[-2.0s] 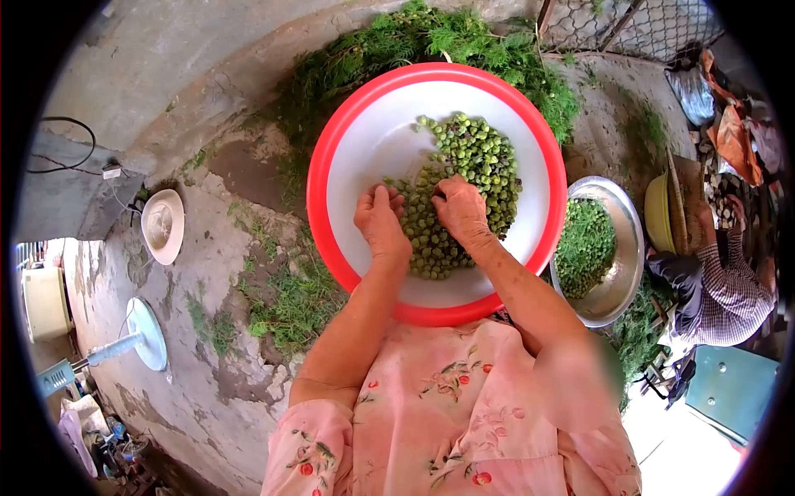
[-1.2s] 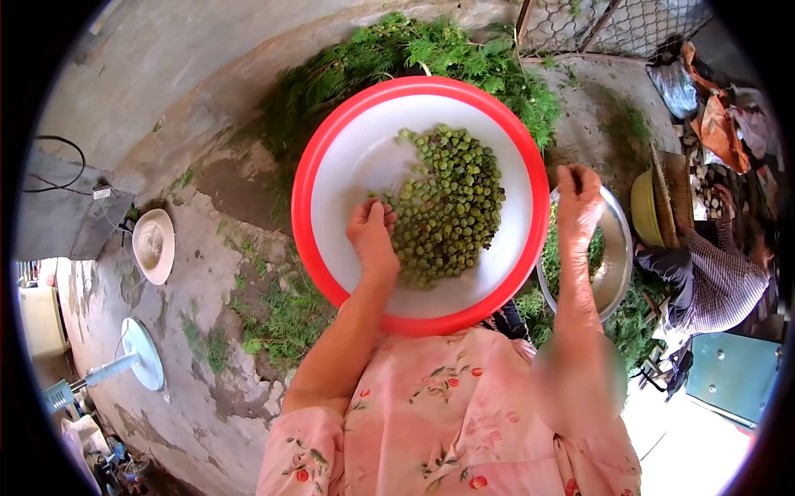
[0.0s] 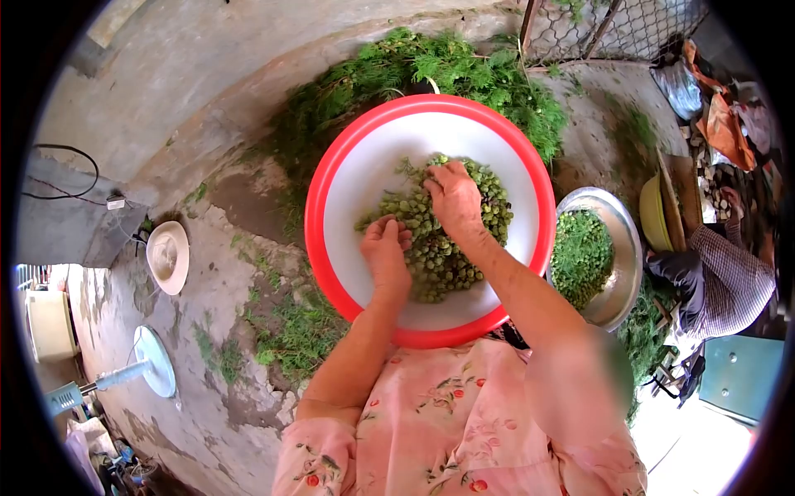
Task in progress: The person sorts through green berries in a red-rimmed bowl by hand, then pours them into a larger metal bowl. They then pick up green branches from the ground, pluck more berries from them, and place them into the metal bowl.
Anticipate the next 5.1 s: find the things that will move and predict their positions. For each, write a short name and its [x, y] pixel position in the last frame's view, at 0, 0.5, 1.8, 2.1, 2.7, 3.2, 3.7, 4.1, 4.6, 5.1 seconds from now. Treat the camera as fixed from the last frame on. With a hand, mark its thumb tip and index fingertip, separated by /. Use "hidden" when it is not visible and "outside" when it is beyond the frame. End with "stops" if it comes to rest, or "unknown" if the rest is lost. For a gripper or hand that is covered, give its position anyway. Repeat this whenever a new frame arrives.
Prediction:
left hand: [391, 220]/[393, 217] [390, 218]/[392, 213] [416, 222]/[423, 224] [417, 224]/[424, 225] [418, 224]/[423, 226] [420, 225]/[423, 226] stops
right hand: [430, 183]/[428, 176] [405, 171]/[411, 170] [395, 188]/[392, 187] [399, 190]/[396, 189] [408, 179]/[412, 175] [593, 189]/[595, 185] [391, 198]/[389, 195] [392, 195]/[389, 197] [400, 182]/[405, 178] [390, 193]/[391, 193]

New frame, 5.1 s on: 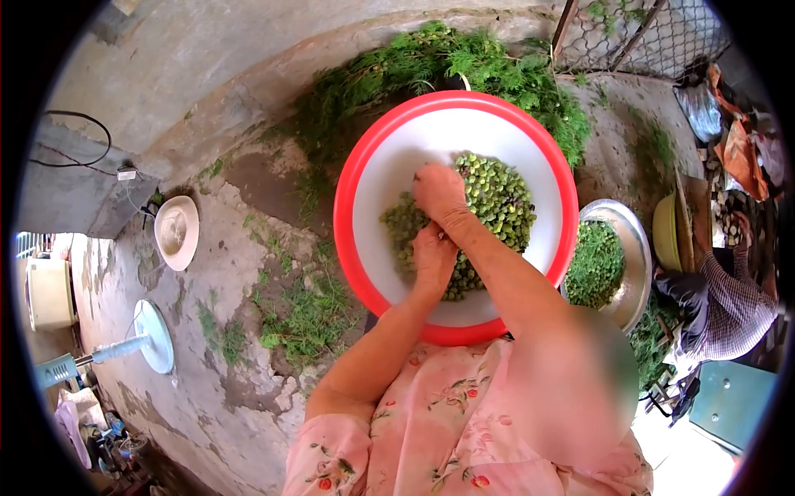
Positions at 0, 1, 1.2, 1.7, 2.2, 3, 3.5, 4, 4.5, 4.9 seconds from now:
right hand: [419, 186]/[420, 186] [446, 195]/[442, 191] [445, 196]/[443, 193] [446, 202]/[451, 190] [445, 191]/[450, 182] [446, 198]/[439, 183] [441, 195]/[439, 189] [442, 185]/[449, 178] [443, 192]/[448, 188] [449, 190]/[452, 182]

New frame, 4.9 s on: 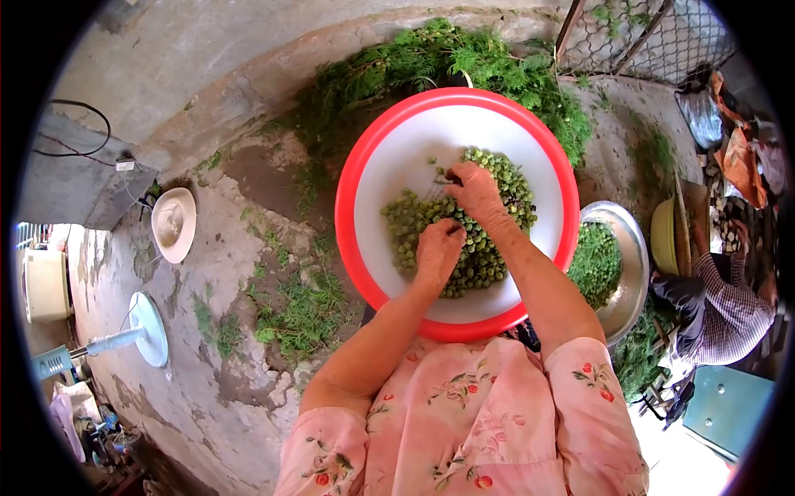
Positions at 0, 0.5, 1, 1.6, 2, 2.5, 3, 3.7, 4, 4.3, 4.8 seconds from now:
left hand: [461, 230]/[461, 232] [459, 232]/[460, 234] [477, 244]/[481, 241] [437, 186]/[431, 178] [447, 185]/[441, 183] [453, 189]/[446, 185] [444, 182]/[443, 179] [439, 203]/[434, 194] [441, 204]/[434, 195] [449, 205]/[444, 194] [453, 207]/[454, 196]
right hand: [449, 186]/[452, 178] [469, 178]/[474, 175] [559, 216]/[584, 198] [553, 237]/[561, 216] stops

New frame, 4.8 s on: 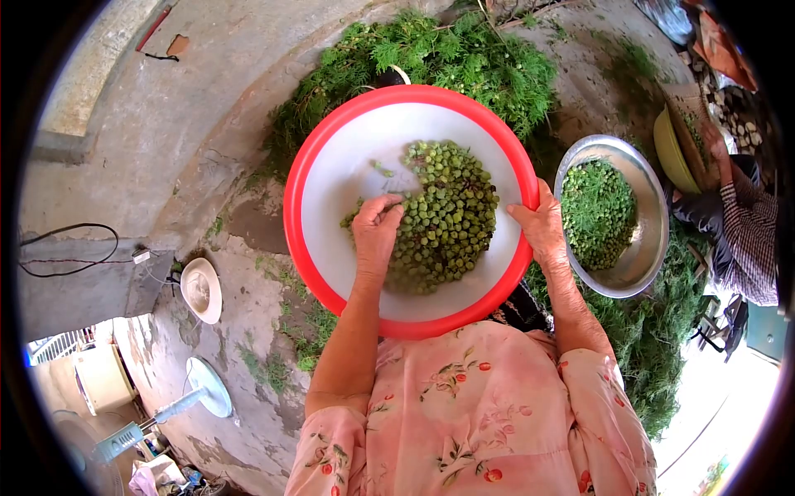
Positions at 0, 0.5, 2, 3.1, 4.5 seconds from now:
left hand: [400, 210]/[398, 199] [399, 209]/[403, 204] [382, 199]/[393, 190] [233, 210]/[232, 209] [470, 154]/[463, 149]

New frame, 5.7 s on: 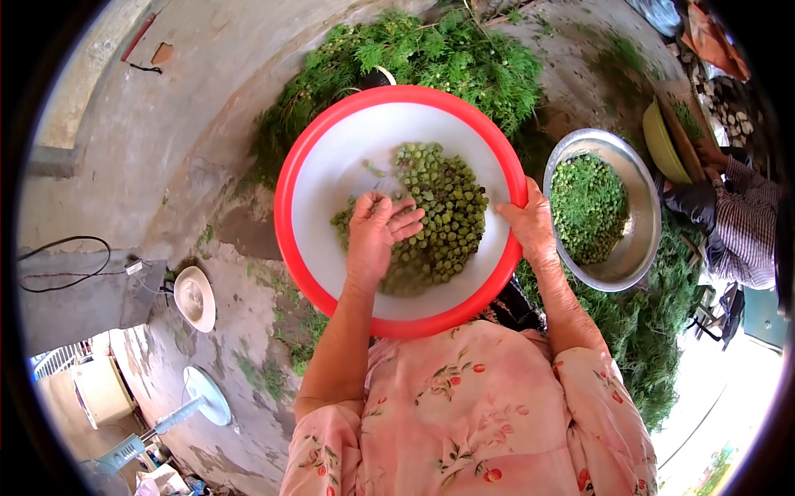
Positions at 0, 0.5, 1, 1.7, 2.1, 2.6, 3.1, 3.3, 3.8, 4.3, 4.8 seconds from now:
left hand: [388, 198]/[389, 200] [357, 201]/[362, 202] [311, 199]/[305, 178] [370, 196]/[361, 175] [450, 261]/[458, 252] [420, 238]/[427, 229] [361, 203]/[361, 197] [390, 212]/[391, 203] [379, 213]/[383, 209] [401, 247]/[413, 243] [405, 250]/[411, 245]

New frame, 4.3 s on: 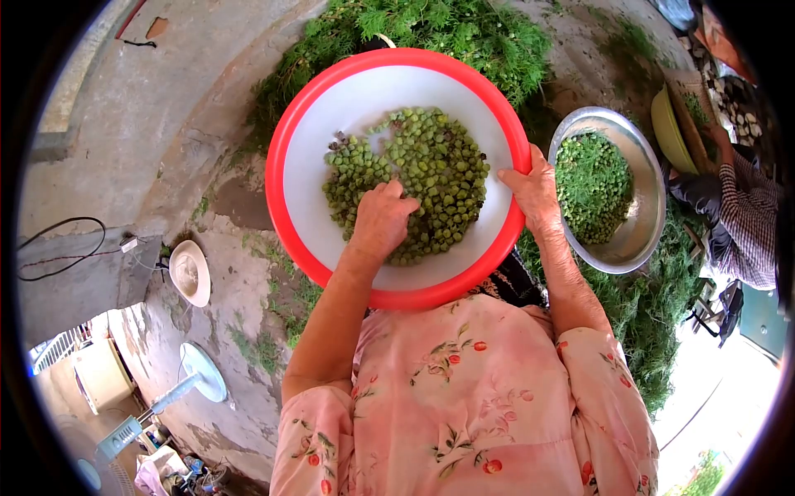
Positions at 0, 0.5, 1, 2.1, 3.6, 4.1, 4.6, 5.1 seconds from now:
left hand: [399, 214]/[412, 210] [402, 217]/[409, 211] [410, 200]/[413, 200] [362, 173]/[367, 165] [394, 190]/[398, 186] [378, 176]/[384, 175] [227, 185]/[212, 180] [402, 163]/[407, 150]

